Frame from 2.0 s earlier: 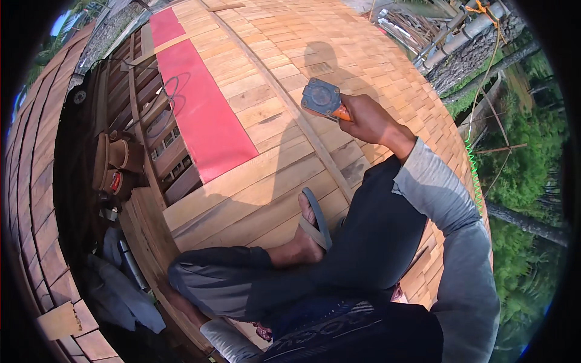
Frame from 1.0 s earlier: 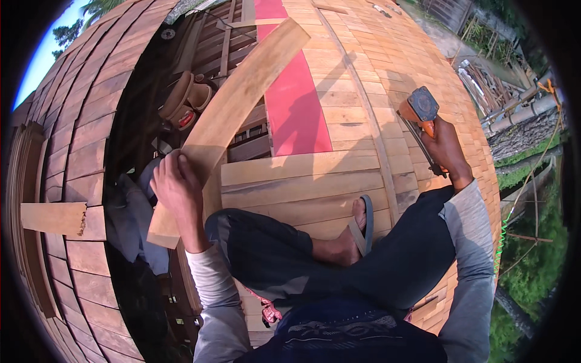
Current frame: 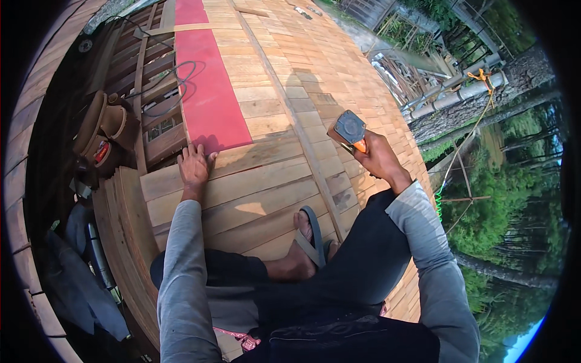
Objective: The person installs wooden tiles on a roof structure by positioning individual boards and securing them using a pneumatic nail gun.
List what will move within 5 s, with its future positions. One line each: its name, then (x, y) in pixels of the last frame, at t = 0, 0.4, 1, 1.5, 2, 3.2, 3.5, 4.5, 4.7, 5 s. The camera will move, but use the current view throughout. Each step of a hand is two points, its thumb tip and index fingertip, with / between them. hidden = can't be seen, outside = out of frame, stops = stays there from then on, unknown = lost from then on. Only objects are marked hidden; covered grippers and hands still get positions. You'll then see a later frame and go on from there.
orange pneumatic nail gun: (349, 132) (345, 133) (282, 148) (287, 142) (217, 146) (157, 177) (150, 172) (146, 170) (157, 169) (312, 112)
left hand: (214, 153)/(201, 149) (220, 166)/(210, 153) (221, 165)/(209, 153) (227, 165)/(215, 152) (254, 222)/(242, 213) (269, 279)/(257, 263) (248, 287)/(242, 269) (227, 279)/(236, 258) (194, 270)/(228, 256) (178, 209)/(209, 206)
right hand: (356, 151)/(354, 137) (355, 151)/(353, 137) (280, 157)/(280, 146) (280, 155)/(281, 149) (221, 162)/(217, 156) (168, 187)/(165, 185) (162, 185)/(159, 176) (161, 184)/(156, 173) (181, 176)/(175, 162) (328, 137)/(327, 116)

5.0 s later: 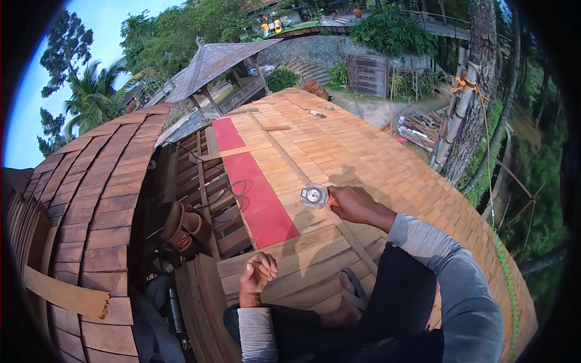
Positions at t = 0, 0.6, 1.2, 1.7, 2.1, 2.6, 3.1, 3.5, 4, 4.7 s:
orange pneumatic nail gun: (317, 196) (348, 210) (389, 200) (410, 163) (390, 178) (333, 185) (325, 174) (347, 179) (335, 183) (336, 178)
looped black cable: (231, 196) (231, 196) (231, 196) (231, 196) (231, 196) (231, 196) (229, 202) (235, 191) (159, 205) (196, 200)
left hand: (242, 265)/(263, 267) (254, 278)/(242, 264) (278, 251)/(267, 233) (280, 253)/(269, 235) (281, 251)/(270, 234) (232, 265)/(224, 253) (241, 226)/(234, 220) (209, 189)/(212, 188) (135, 255)/(136, 252) (247, 337)/(225, 339)
right hand: (332, 208)/(328, 196) (363, 217)/(362, 204) (389, 210)/(393, 205) (402, 177)/(417, 168) (396, 197)/(394, 173) (345, 188)/(330, 179) (338, 181)/(324, 168) (358, 186)/(348, 175) (349, 186)/(339, 176) (341, 185)/(347, 180)

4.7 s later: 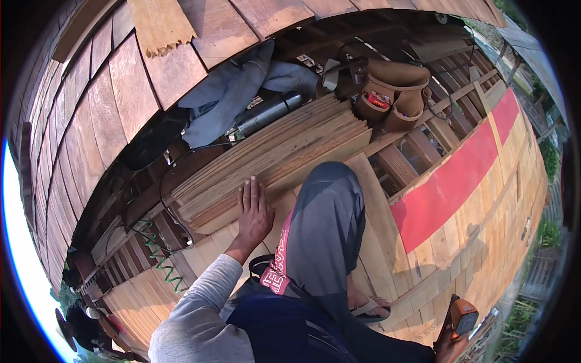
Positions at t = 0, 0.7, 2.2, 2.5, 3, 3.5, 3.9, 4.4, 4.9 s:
orange pneumatic nail gun: (460, 319) (461, 340) (477, 285) (435, 267) (422, 268) (433, 262) (435, 190) (390, 152) (405, 155)
thin wooden shingle board: (281, 181) (453, 176) (394, 211) (393, 212) (394, 210) stops
left hand: (274, 206)/(264, 182) (419, 150)/(426, 127) (414, 219)/(417, 201) (414, 220)/(416, 202) (415, 222)/(418, 204) (419, 228)/(421, 211) (397, 316)/(396, 290) (383, 336)/(384, 311) (397, 303)/(396, 270)
right hand: (450, 327)/(453, 330) (451, 348)/(457, 348) (468, 289)/(473, 288) (429, 274)/(437, 269) (416, 275)/(423, 270) (425, 266)/(431, 261) (424, 201)/(428, 195) (391, 173)/(394, 166) (397, 168)/(402, 165)

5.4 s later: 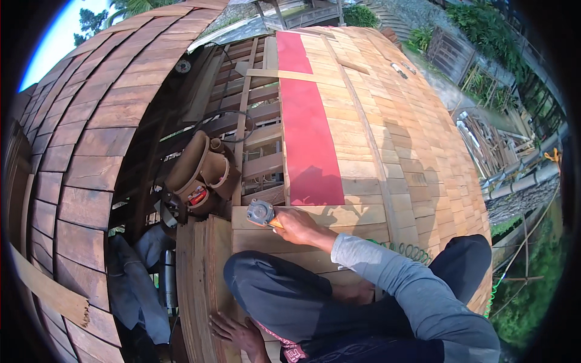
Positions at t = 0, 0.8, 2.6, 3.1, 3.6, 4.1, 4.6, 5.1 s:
orange pneumatic nail gun: (262, 215) (445, 198) (460, 186) (455, 192) (449, 198) (441, 198) (439, 192) (366, 196)
thin wooden shingle board: hidden hidden (294, 187) (312, 197) (311, 194) (308, 197) (313, 196) (313, 197)
left hand: (244, 315)/(219, 310) (235, 321)/(221, 312) (262, 183)/(257, 187) (331, 188)/(322, 191) (328, 182)/(320, 180) (321, 187)/(313, 184) (312, 190)/(307, 180) (319, 192)/(309, 182)
right hand: (275, 228)/(276, 214) (440, 215)/(441, 200) (454, 202)/(456, 190) (451, 208)/(459, 195) (446, 212)/(453, 199) (439, 211)/(439, 200) (433, 202)/(436, 189) (365, 203)/(369, 188)

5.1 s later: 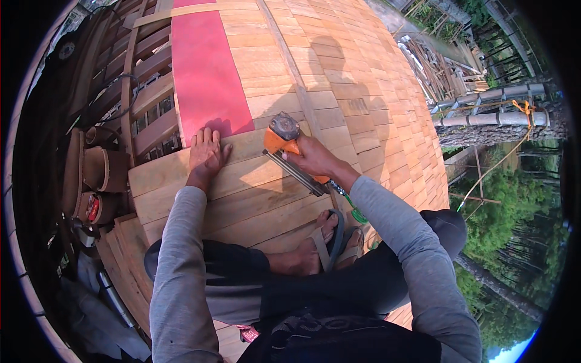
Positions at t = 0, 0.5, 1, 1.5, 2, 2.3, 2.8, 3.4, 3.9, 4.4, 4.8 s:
orange pneumatic nail gun: (286, 142) (286, 147) (278, 134) (171, 152) (143, 159) (140, 159) (135, 161) (404, 125) (416, 128) (388, 122) (373, 130)
brown leather tool pouch: (95, 177) (95, 177) (95, 177) (95, 177) (95, 177) (95, 177) (95, 177) (95, 163) (80, 171) (68, 251) hidden
left hand: (229, 144)/(215, 135) (230, 147)/(216, 138) (227, 160)/(220, 153) (311, 292)/(295, 268) (300, 316)/(287, 289) (292, 325)/(276, 296) (254, 331)/(256, 299) (108, 178)/(71, 161) (70, 183)/(62, 179) (49, 234)/(44, 230) (55, 243)/(50, 238)
right hand: (286, 152)/(289, 131) (288, 156)/(289, 136) (275, 140)/(278, 134) (180, 168)/(177, 156) (146, 176)/(143, 162) (149, 172)/(153, 156) (149, 172)/(148, 159) (400, 143)/(398, 131) (411, 147)/(410, 136) (384, 136)/(392, 132) (372, 143)/(379, 141)

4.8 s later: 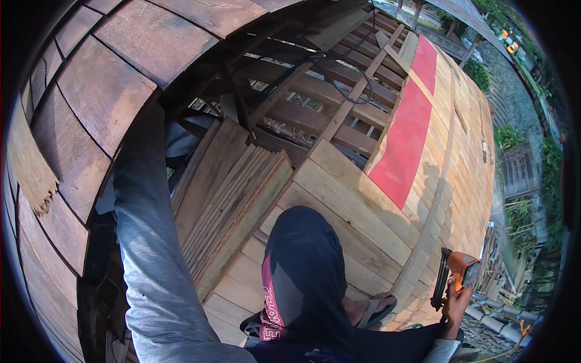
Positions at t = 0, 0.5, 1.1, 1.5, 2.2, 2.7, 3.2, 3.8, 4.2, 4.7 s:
orange pneumatic nail gun: (458, 273) (447, 268) (429, 273) (427, 274) (419, 275) (413, 273) (471, 279) (477, 296) (476, 297) (476, 288)
left hand: (189, 77)/(183, 66) (191, 79)/(183, 68) (193, 96)/(171, 81) (250, 90)/(205, 72) (224, 66)/(220, 59) (199, 70)/(198, 56) (238, 257)/(223, 235) (237, 260)/(220, 239) (234, 264)/(212, 246) (228, 274)/(202, 256)
right hand: (452, 280)/(454, 282) (440, 278)/(444, 272) (422, 284)/(428, 273) (422, 287)/(427, 275) (415, 285)/(421, 273) (407, 285)/(413, 273) (462, 289)/(468, 282) (466, 308)/(483, 291) (465, 310)/(484, 292) (466, 300)/(482, 284)

